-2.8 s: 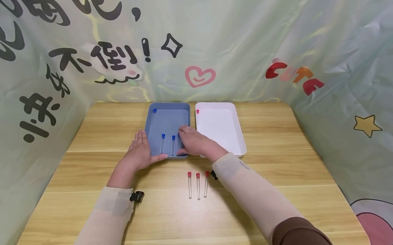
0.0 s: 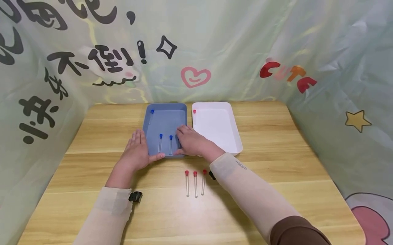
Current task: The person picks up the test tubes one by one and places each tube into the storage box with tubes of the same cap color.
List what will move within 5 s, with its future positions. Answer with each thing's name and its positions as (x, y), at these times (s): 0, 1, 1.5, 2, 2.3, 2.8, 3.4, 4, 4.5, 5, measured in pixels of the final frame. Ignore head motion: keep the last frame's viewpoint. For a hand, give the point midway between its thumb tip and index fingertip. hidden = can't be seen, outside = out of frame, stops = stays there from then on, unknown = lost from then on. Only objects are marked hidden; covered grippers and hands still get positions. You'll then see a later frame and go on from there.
left hand: (155, 142) (156, 141) (157, 144) (161, 151) (167, 157) (180, 171) (188, 179) (193, 181) stops
right hand: (177, 142) (191, 141) (207, 141) (222, 140) (228, 140) unknown

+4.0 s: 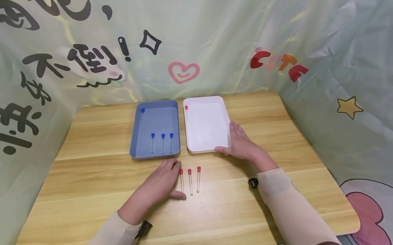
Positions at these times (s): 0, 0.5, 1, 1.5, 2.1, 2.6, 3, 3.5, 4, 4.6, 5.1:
red-capped test tube: (182, 182) (182, 182) (181, 181) (181, 180) (181, 178) (180, 170) (180, 164) (181, 155) (188, 148) (192, 142) (195, 138)
left hand: (186, 180) (186, 181) (185, 181) (183, 182) (185, 179) (184, 170) (184, 165) (185, 156) (192, 149) (196, 143) (200, 138)

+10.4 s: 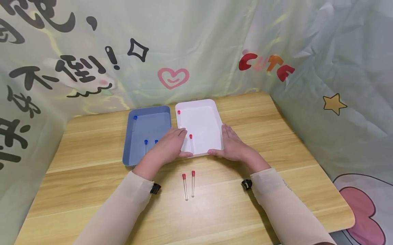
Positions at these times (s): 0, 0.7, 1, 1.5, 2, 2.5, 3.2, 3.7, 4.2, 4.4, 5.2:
left hand: (192, 143) (189, 153) (189, 157) (189, 168) (188, 174) (188, 180) (188, 185) stops

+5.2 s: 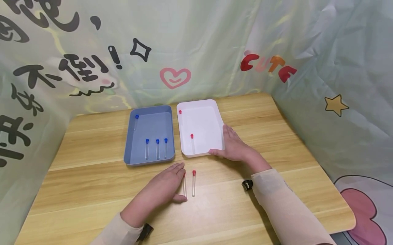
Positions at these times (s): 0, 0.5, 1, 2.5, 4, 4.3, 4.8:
red-capped test tube: (185, 184) (183, 184) (181, 181) (179, 172) (189, 154) (190, 152) (192, 148)
left hand: (188, 186) (187, 183) (185, 180) (183, 171) (193, 155) (194, 152) (196, 147)

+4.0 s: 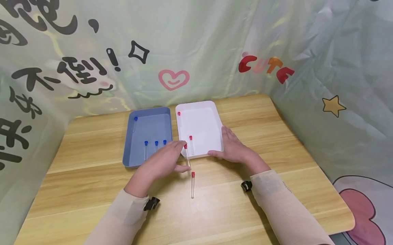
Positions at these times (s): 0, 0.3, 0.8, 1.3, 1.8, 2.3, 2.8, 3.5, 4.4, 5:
red-capped test tube: (187, 156) (189, 153) (191, 149) (193, 146) (194, 144) (196, 142) (198, 142) stops
left hand: (191, 157) (193, 154) (194, 148) (197, 145) (198, 144) (200, 143) stops

